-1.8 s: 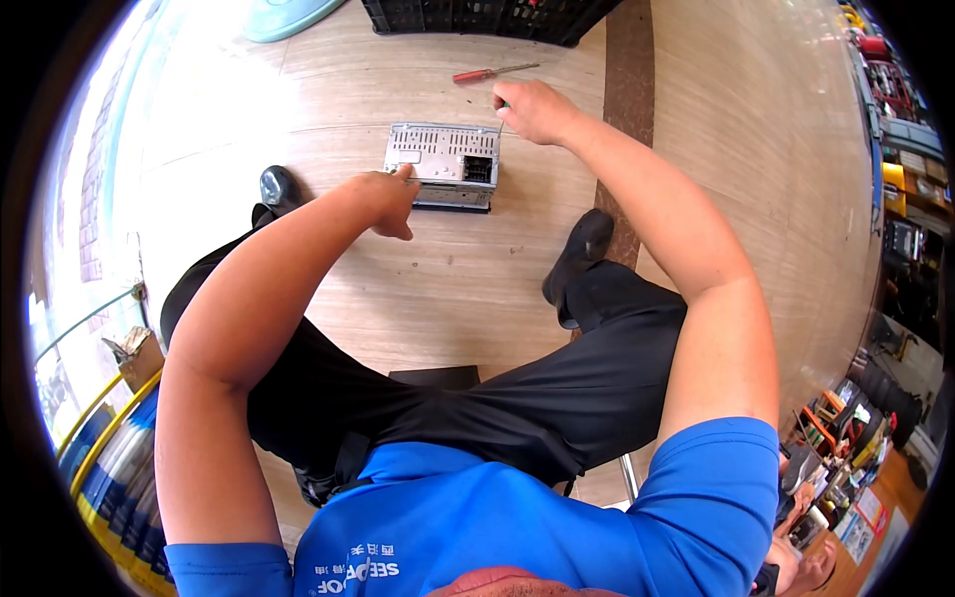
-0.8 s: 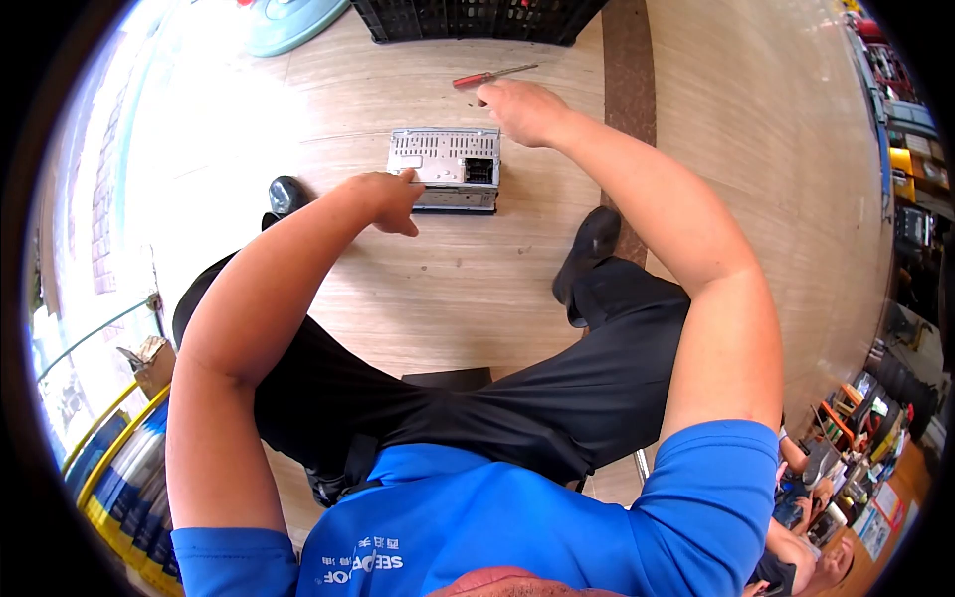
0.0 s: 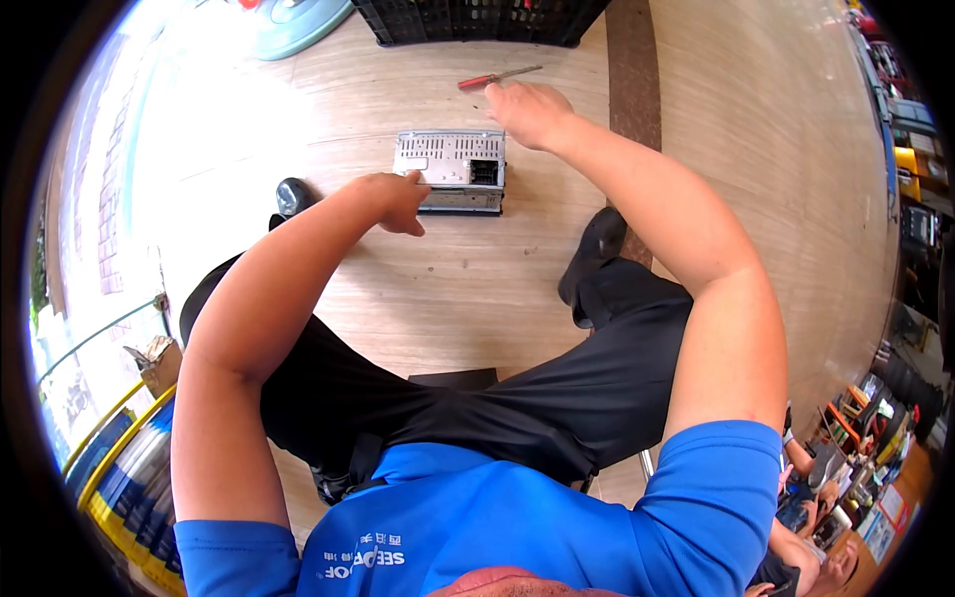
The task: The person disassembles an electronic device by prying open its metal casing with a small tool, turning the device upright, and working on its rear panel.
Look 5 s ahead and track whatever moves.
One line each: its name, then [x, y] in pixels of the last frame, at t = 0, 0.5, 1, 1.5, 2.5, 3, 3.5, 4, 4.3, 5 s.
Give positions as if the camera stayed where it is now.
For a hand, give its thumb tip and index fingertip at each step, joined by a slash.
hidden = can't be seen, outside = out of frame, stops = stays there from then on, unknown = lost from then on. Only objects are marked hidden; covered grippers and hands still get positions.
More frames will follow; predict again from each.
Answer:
left hand: [416, 233]/[423, 190] [416, 233]/[424, 188] [416, 232]/[424, 188] [416, 232]/[424, 188] [415, 232]/[424, 187] [459, 260]/[507, 168] [415, 235]/[421, 181] [418, 272]/[428, 224] [419, 274]/[427, 227] [418, 272]/[421, 232]

